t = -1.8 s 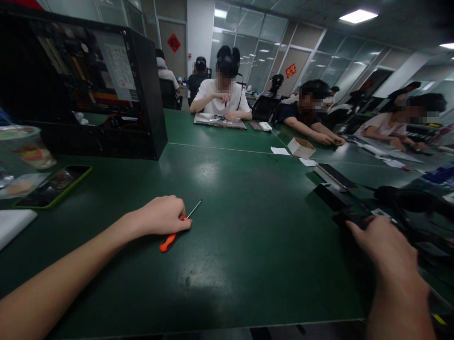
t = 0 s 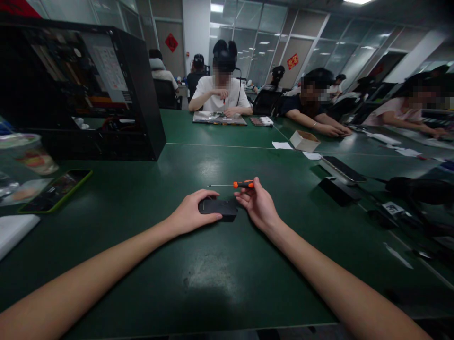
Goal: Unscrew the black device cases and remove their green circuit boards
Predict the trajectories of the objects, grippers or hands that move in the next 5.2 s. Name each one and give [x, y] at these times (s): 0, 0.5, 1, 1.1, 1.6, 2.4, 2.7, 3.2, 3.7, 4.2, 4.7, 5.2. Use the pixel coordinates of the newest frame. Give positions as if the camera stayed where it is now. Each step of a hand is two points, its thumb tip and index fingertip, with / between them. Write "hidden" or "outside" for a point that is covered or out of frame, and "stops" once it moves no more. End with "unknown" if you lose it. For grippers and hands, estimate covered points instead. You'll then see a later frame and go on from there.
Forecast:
orange and black screwdriver: [239, 185] [233, 198] [255, 191] [256, 195] [252, 199] [246, 220] [247, 211] [212, 186] [242, 185] [235, 175] [238, 190] [228, 184]
black device case with green circuit board: [219, 212] [217, 209] [214, 207] [214, 207] [214, 206] [213, 205] [213, 205] [210, 208] [213, 205] stops
flat black case lid: [219, 207] [216, 205] [213, 203] [213, 203] [213, 203] [213, 202] [213, 203] [210, 205] [212, 202] stops
left hand: [220, 218]/[220, 199] [221, 218]/[215, 186] [220, 219]/[212, 182] [221, 219]/[212, 184] [222, 219]/[214, 187] [222, 219]/[214, 187] [222, 219]/[215, 186] [221, 218]/[216, 192] [222, 220]/[214, 186] stops
right hand: [253, 176]/[245, 184] [243, 179]/[238, 189] [269, 176]/[261, 181] [268, 182]/[262, 185] [261, 194]/[258, 190] [254, 233]/[246, 223] [254, 216]/[251, 209] [221, 197]/[220, 199] [239, 201]/[235, 204] [228, 186]/[229, 182] [251, 193]/[239, 207] [215, 181]/[212, 178]

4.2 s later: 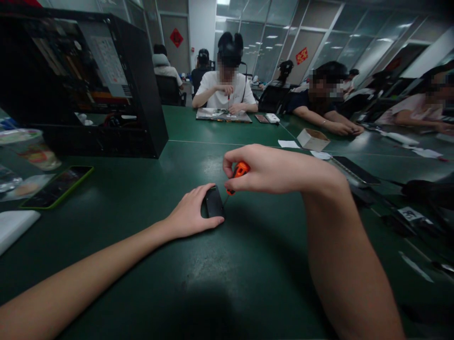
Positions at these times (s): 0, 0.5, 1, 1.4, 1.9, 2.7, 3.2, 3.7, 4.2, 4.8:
orange and black screwdriver: [238, 175] [241, 191] [231, 184] [230, 182] [229, 179] [218, 169] [214, 170] [208, 167] [214, 166] [219, 165]
right hand: [230, 187]/[231, 181] [255, 194]/[242, 209] [216, 180]/[213, 177] [233, 186]/[211, 183] [222, 180]/[208, 176] [210, 176]/[205, 171] [207, 175]/[203, 170] [196, 160]/[197, 160] [206, 161]/[203, 159] [215, 158]/[210, 157]

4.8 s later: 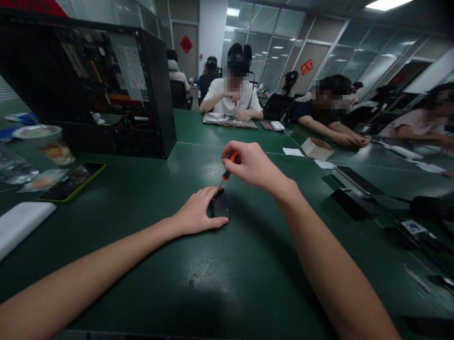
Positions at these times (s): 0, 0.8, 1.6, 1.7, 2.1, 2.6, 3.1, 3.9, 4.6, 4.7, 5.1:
orange and black screwdriver: [229, 169] [234, 170] [220, 174] [222, 174] [222, 176] [224, 175] [226, 175] [225, 174] [225, 181] [227, 184] [224, 189]
right hand: [226, 162]/[221, 161] [232, 163]/[229, 162] [216, 176]/[203, 171] [219, 179]/[205, 172] [219, 177]/[211, 171] [218, 175]/[211, 171] [217, 175]/[216, 167] [213, 178]/[219, 173] [227, 182]/[213, 178] [231, 185]/[219, 186] [219, 183]/[228, 184]

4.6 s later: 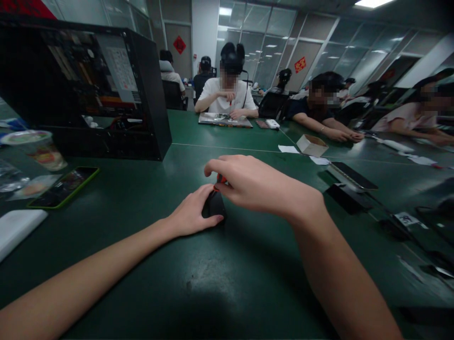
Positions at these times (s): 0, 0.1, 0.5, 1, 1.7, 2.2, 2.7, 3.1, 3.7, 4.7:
orange and black screwdriver: [220, 180] [222, 184] [219, 188] [227, 202] [244, 201] [236, 198] [234, 201] [230, 209] [224, 207] [226, 199]
black device case with green circuit board: [214, 206] [214, 206] [214, 211] [210, 212] [208, 213] [206, 213] [208, 213] [208, 212] [208, 206] [213, 194]
flat black case lid: [215, 203] [215, 203] [215, 209] [210, 210] [208, 210] [206, 211] [207, 211] [207, 210] [208, 201] [213, 188]
left hand: [224, 218]/[221, 188] [223, 220]/[222, 189] [222, 228]/[220, 196] [218, 219]/[217, 208] [217, 216]/[220, 210] [216, 216]/[216, 216] [217, 217]/[216, 215] [217, 216]/[217, 214] [210, 213]/[210, 194] [210, 195]/[207, 186]
right hand: [221, 182]/[207, 177] [226, 185]/[214, 186] [214, 183]/[223, 184] [232, 207]/[230, 214] [250, 205]/[248, 214] [233, 209]/[231, 211] [231, 213]/[234, 213] [219, 216]/[227, 219] [223, 206]/[228, 211] [228, 202]/[231, 201]

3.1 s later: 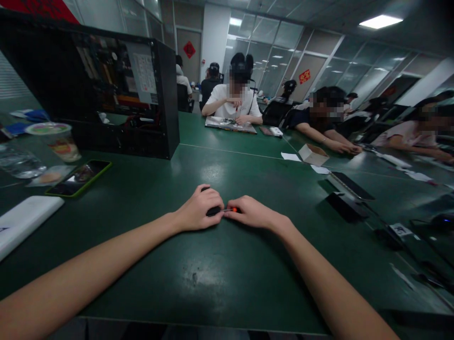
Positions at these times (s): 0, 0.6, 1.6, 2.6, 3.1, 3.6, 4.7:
orange and black screwdriver: [233, 210] [227, 207] [230, 200] [223, 203] [230, 205] [217, 219] [219, 215]
black device case with green circuit board: [213, 211] [213, 206] [218, 194] stops
flat black case lid: [213, 209] [213, 200] [219, 189] [217, 190] [217, 191] [217, 190] [216, 187]
left hand: [222, 215]/[221, 214] [215, 212]/[216, 195] [216, 195]/[213, 186] [215, 196]/[212, 187] [215, 197]/[213, 188] [215, 195]/[213, 187] [215, 195]/[213, 183]
right hand: [223, 216]/[230, 219] [227, 207]/[231, 212] [233, 203]/[235, 203] [224, 209]/[225, 209] [226, 208]/[226, 204] [212, 220]/[208, 209] [213, 212]/[215, 205]

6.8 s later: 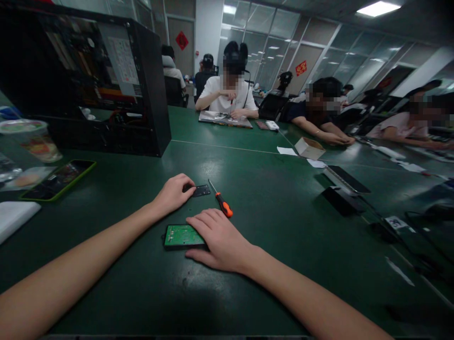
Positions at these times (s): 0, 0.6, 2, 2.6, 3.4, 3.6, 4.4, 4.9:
black device case with green circuit board: [185, 237] [277, 221] [374, 251] stops
flat black case lid: [200, 191] [196, 192] [240, 255] [241, 261] [331, 239] [379, 225] [362, 227] [360, 225]
left hand: [196, 188]/[195, 189] [195, 185]/[193, 188] [222, 238]/[228, 239] [224, 235]/[227, 233] [220, 228]/[231, 218] [220, 228]/[230, 219] stops
right hand: [185, 256]/[185, 225] [276, 230]/[279, 211] [246, 269]/[237, 240] [247, 259]/[242, 238] [338, 237]/[322, 226] [373, 233]/[381, 221] [371, 232]/[367, 224] [361, 232]/[364, 222]

